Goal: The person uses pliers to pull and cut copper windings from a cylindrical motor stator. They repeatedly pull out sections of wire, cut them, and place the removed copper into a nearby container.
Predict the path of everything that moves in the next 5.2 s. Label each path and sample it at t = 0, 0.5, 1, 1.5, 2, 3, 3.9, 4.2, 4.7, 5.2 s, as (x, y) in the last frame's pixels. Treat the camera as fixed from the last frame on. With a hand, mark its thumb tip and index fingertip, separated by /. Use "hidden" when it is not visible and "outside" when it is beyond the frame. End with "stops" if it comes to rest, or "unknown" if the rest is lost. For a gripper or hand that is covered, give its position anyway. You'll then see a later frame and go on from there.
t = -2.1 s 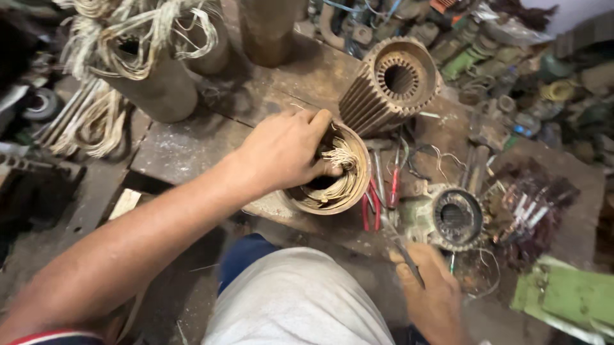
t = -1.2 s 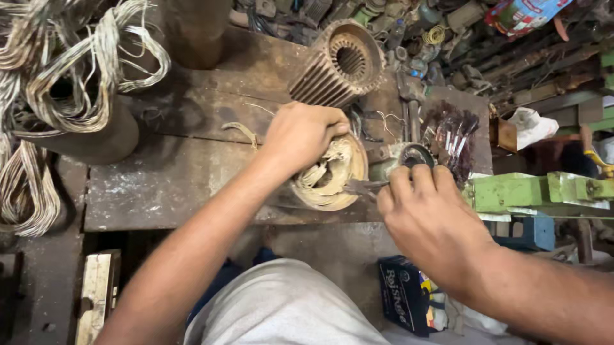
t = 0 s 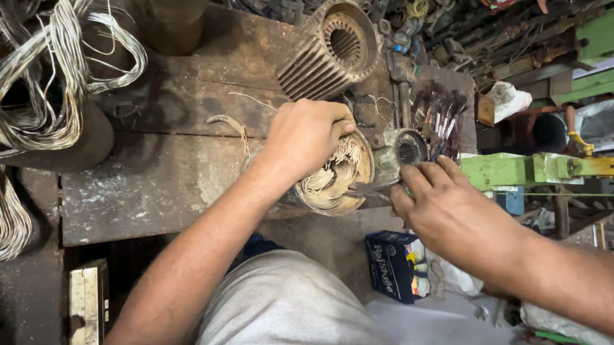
dark steel pliers: (379, 190) (373, 197) (378, 195) (383, 207) (384, 203) (354, 165) (323, 149) hidden hidden hidden
long red-handled wire cutters: (355, 136) (355, 136) (355, 136) (355, 136) (355, 136) (355, 136) (355, 136) (355, 136) (355, 136) (390, 169)
smooth cylindrical stator with windings: (321, 174) (318, 170) (322, 173) (326, 176) (328, 182) (355, 173) (355, 195) (355, 195) (349, 193) (356, 193)
left hand: (353, 124)/(348, 124) (353, 117)/(350, 118) (352, 120)/(347, 121) (356, 121)/(343, 119) (354, 120)/(344, 116) (358, 187)/(360, 118) (362, 193)/(352, 138) (362, 183)/(357, 141) (359, 194)/(348, 146) (360, 190)/(362, 137)
right hand: (428, 218)/(403, 187) (406, 226)/(393, 205) (392, 203)/(404, 192) (381, 218)/(394, 210) (419, 227)/(406, 199) (359, 184)/(359, 185) (332, 154)/(331, 147) (330, 156)/(323, 138) (334, 138)/(333, 145) (401, 191)/(400, 192)

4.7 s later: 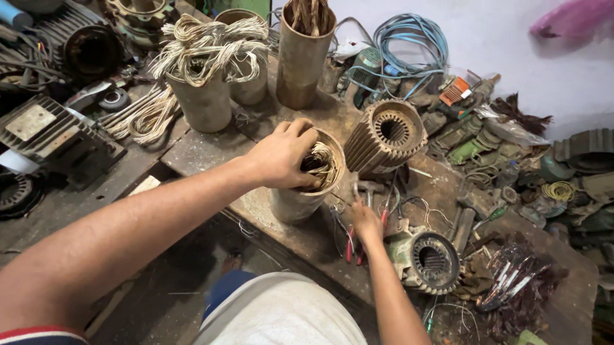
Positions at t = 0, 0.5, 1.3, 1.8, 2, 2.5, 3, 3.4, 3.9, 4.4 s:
long red-handled wire cutters: (386, 211) (388, 241) (347, 196) (336, 182) (333, 176) (331, 179) (327, 181) (333, 189) (335, 185) (331, 197)
smooth cylindrical stator with windings: (305, 178) (309, 182) (299, 167) (291, 162) (285, 158) (282, 160) (281, 159) (288, 162) (286, 156) (283, 169)
left hand: (313, 185)/(317, 137) (314, 180)/(331, 135) (294, 166)/(295, 132) (284, 159)/(281, 130) (282, 153)/(276, 136) (273, 149)/(282, 130) (277, 144)/(286, 122) (282, 158)/(289, 124) (282, 142)/(289, 118) (284, 155)/(291, 132)
right hand: (357, 203)/(357, 214) (383, 258)/(387, 266) (372, 205)/(367, 177) (330, 140)/(330, 142) (318, 124)/(323, 131) (325, 134)/(329, 134) (328, 136)/(325, 133) (339, 164)/(336, 147) (351, 132)/(337, 139) (337, 188)/(327, 152)

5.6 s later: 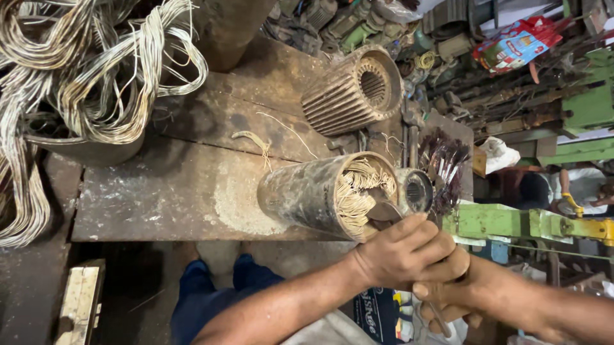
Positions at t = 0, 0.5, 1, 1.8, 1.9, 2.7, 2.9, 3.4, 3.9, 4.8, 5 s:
long red-handled wire cutters: (395, 222) (392, 223) (364, 226) (354, 172) hidden hidden hidden (357, 174) stops
smooth cylindrical stator with windings: (328, 196) (328, 196) (328, 196) (360, 192) (362, 191) (351, 209) (353, 213) (357, 213) (363, 215) (405, 227) (406, 224)
left hand: (449, 264)/(457, 251) (435, 271)/(443, 255) (374, 258)/(396, 240) (373, 205)/(376, 151) (373, 195)/(379, 148) (365, 180)/(371, 145) (368, 178)/(370, 148) (364, 221)/(371, 147) (373, 220)/(376, 166) (385, 236)/(417, 190) (394, 263)/(400, 241)
right hand: (418, 287)/(425, 285) (408, 279)/(415, 300) (368, 270)/(367, 250) (361, 199)/(368, 178) (383, 200)/(406, 168) (387, 181)/(391, 144) (394, 187)/(394, 152) (389, 212)/(396, 159) (379, 220)/(394, 158) (399, 182)/(399, 168) (346, 208)/(347, 195)

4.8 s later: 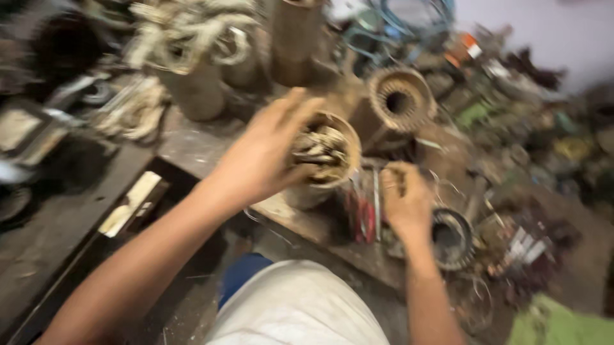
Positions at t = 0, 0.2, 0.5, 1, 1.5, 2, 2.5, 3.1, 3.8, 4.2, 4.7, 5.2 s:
long red-handled wire cutters: (393, 211) (393, 211) (393, 211) (407, 239) (357, 192) (336, 167) (347, 179) (329, 177) (324, 176) (361, 233) (376, 237) (372, 220)
smooth cylindrical stator with windings: (319, 160) (318, 154) (321, 162) (323, 159) (315, 157) (299, 150) (295, 144) (296, 147) (296, 147) (296, 147) (327, 154) (327, 162)
left hand: (306, 172)/(311, 104) (302, 195)/(302, 162) (326, 204)/(325, 160) (304, 189)/(323, 160) (303, 176)/(308, 159) (294, 173)/(303, 151) (293, 171)/(301, 143) (324, 241)/(338, 225) (341, 207)/(362, 188) (346, 249)/(356, 247) (322, 170)/(331, 102) (324, 158)/(333, 109)
right hand: (383, 177)/(390, 168) (359, 229)/(364, 217) (358, 239)/(371, 220) (410, 284)/(418, 266) (392, 201)/(396, 177) (353, 140)/(361, 128) (384, 152)/(386, 149) (350, 192)/(371, 173) (328, 218)/(318, 252) (318, 296)/(329, 306) (358, 263)/(348, 279) (356, 196)/(396, 169)

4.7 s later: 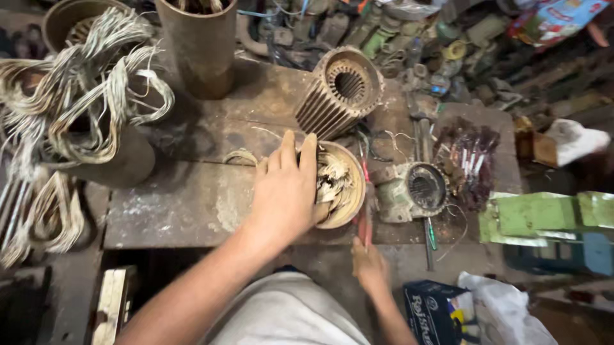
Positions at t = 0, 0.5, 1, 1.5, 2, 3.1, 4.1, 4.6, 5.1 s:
long red-handled wire cutters: (365, 213) (359, 203) (359, 203) (359, 203) (359, 203) (362, 188) (378, 221) (360, 208) (351, 211)
smooth cylindrical stator with windings: (321, 187) (322, 193) (315, 202) (316, 207) (321, 206) (328, 208) (322, 199) (304, 200) (292, 202)
left hand: (325, 207)/(308, 133) (319, 192)/(311, 139) (317, 192)/(313, 140) (311, 192)/(293, 160) (331, 217)/(304, 151) (336, 218)/(313, 152) (321, 216)/(297, 158) (304, 205)/(287, 154) (295, 198)/(288, 145)
right hand: (358, 242)/(354, 258) (358, 209)/(383, 166) (333, 188)/(336, 134) (342, 194)/(326, 143) (370, 181)/(367, 139) (368, 207)/(366, 215) (428, 213)/(399, 182) (392, 184)/(376, 167) (402, 203)/(365, 177)

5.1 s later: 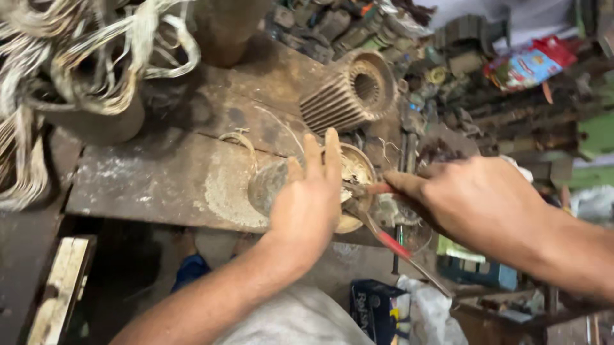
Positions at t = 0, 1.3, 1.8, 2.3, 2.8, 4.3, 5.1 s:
long red-handled wire cutters: (372, 206) (412, 242) (342, 215) (372, 223) (403, 232) (370, 184) (401, 232)
smooth cylindrical stator with windings: (315, 188) (310, 200) (299, 208) (289, 198) (345, 211) (358, 187) (355, 198)
left hand: (319, 184)/(325, 129) (417, 230)/(429, 197) (400, 209)/(413, 181) (395, 183)/(391, 183) (370, 225)/(385, 193) (344, 197)/(352, 134) (351, 198)/(358, 139)
right hand: (427, 207)/(391, 176) (415, 258)/(444, 199) (425, 236)/(448, 210) (420, 227)/(424, 228) (424, 235)/(438, 223) (369, 203)/(364, 215) (364, 213)/(376, 141)

